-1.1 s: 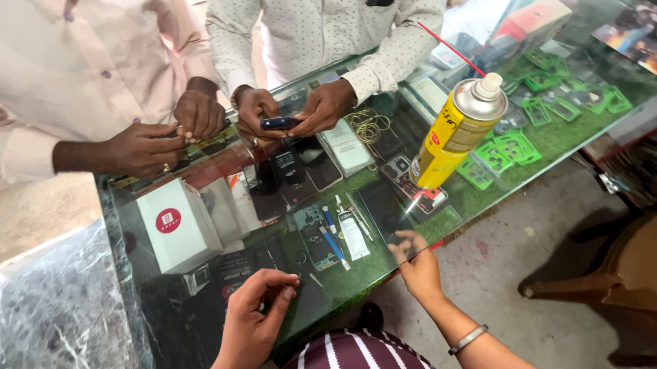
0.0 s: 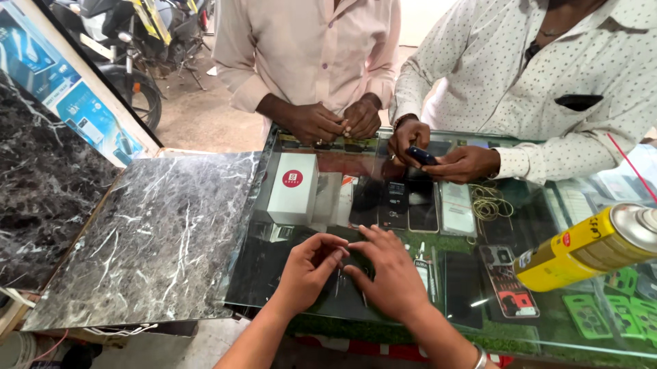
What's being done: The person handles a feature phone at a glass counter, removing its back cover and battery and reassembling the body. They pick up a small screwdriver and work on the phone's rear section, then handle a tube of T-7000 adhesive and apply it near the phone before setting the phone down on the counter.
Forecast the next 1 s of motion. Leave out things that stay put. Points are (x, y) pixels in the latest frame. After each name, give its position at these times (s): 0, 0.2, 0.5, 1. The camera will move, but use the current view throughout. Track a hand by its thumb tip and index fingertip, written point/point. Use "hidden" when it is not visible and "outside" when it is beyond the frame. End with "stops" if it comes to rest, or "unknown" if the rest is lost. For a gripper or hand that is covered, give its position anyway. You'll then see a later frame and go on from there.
left hand: (339, 254)/(345, 246) (346, 258)/(351, 252) (341, 268)/(347, 258) (299, 265)/(306, 248)
right hand: (348, 269)/(353, 245) (359, 264)/(363, 247) (396, 245)/(402, 238) (423, 233)/(442, 230)

